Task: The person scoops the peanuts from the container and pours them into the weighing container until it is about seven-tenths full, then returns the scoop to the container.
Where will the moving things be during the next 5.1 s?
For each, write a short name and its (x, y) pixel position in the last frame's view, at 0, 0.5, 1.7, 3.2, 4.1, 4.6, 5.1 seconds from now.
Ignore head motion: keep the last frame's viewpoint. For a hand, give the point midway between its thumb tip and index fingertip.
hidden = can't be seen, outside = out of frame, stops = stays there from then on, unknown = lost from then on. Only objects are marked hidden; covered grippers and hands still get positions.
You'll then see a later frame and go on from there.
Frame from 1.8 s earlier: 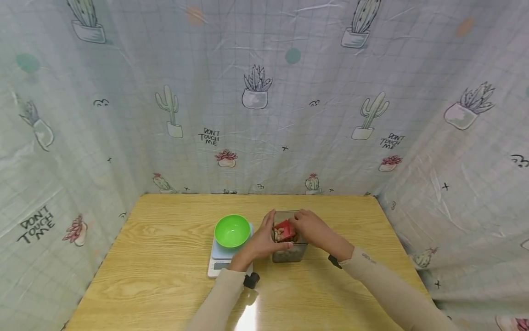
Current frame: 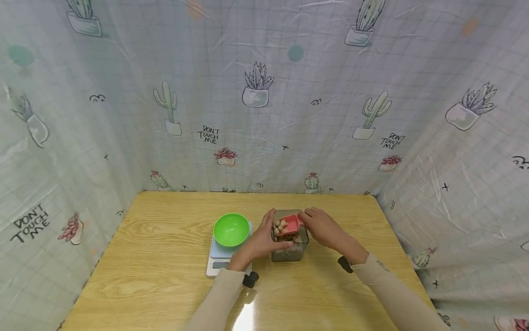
red plastic scoop: (288, 225) (288, 225) (296, 211) (256, 213) (246, 221) stops
scoopful of peanuts: (281, 226) (281, 225) (289, 211) (250, 214) (242, 223) (237, 228) (232, 236)
left hand: (282, 225) (282, 225) (276, 216) (226, 227) (225, 231) stops
right hand: (299, 224) (297, 225) (308, 213) (267, 213) (256, 221) (253, 219) (253, 214)

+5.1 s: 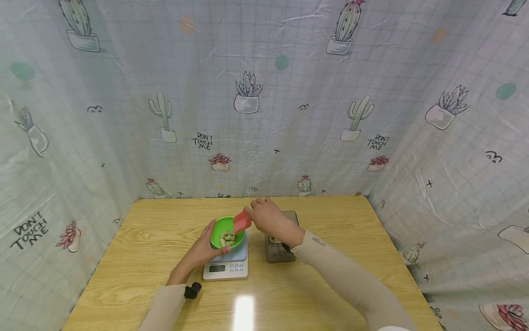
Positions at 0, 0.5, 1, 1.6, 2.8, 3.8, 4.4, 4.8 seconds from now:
red plastic scoop: (241, 222) (241, 223) (249, 215) (274, 209) (287, 219) (286, 220) (282, 225) (279, 225)
left hand: (221, 234) (219, 231) (217, 227) (229, 218) (277, 224) stops
right hand: (247, 215) (250, 218) (260, 214) (286, 210) (297, 214) (292, 217) (288, 222) (285, 221)

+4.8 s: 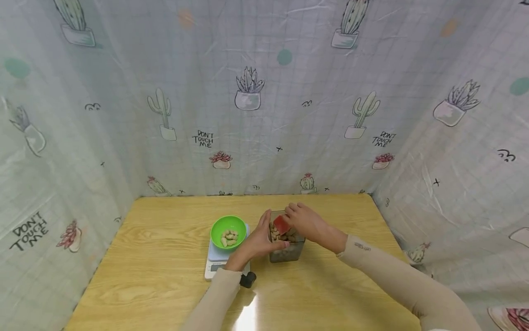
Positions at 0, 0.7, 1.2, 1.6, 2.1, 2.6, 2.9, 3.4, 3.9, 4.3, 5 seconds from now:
red plastic scoop: (282, 224) (288, 218) (282, 227) (284, 228) (283, 228) (282, 229) (282, 227) (283, 225) (286, 226) (287, 225) (292, 218)
scoopful of peanuts: hidden hidden hidden hidden hidden (277, 232) (278, 228) (279, 226) (280, 227) (281, 225) (287, 218)
right hand: (288, 220) (294, 217) (287, 225) (289, 223) (289, 224) (287, 227) (287, 224) (290, 224) (295, 225) (298, 225) (304, 221)

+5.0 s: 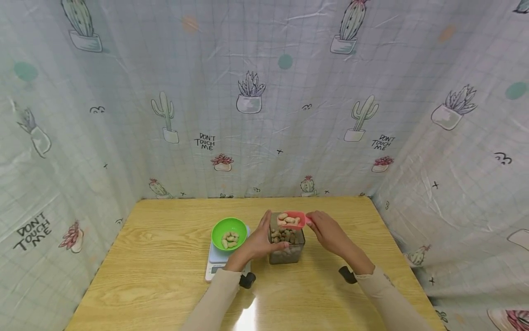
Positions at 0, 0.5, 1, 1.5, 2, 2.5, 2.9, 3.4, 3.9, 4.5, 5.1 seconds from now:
red plastic scoop: (293, 220) (292, 213) (287, 206) (273, 207) (259, 212) (248, 223) (243, 225) (241, 226) (239, 228) (242, 223) (250, 217)
scoopful of peanuts: (288, 220) (287, 212) (282, 207) (269, 208) (255, 213) (244, 223) (240, 227) (238, 229) (234, 232) (228, 238) (228, 238)
left hand: (277, 226) (273, 219) (256, 214) (233, 215) (223, 226) unknown
right hand: (304, 223) (304, 215) (297, 208) (285, 208) (270, 213) (259, 221) (253, 224) (250, 225) (247, 224) (250, 218) (261, 215)

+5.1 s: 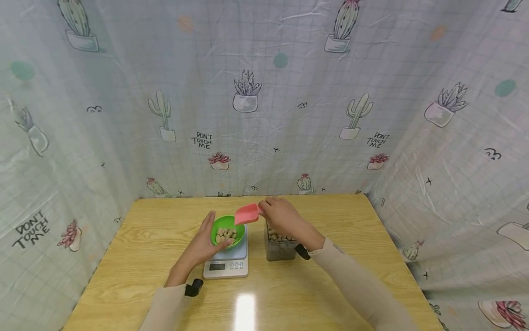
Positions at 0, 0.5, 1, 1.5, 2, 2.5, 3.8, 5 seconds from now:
red plastic scoop: (247, 214) (262, 206) (283, 207) (286, 216) (287, 224) (286, 231) (277, 229) (278, 230)
left hand: (220, 226) (229, 221) (248, 220) (267, 223) (273, 223) stops
right hand: (258, 212) (274, 207) (294, 208) (298, 214) (296, 219) (291, 225) (282, 226) (284, 228)

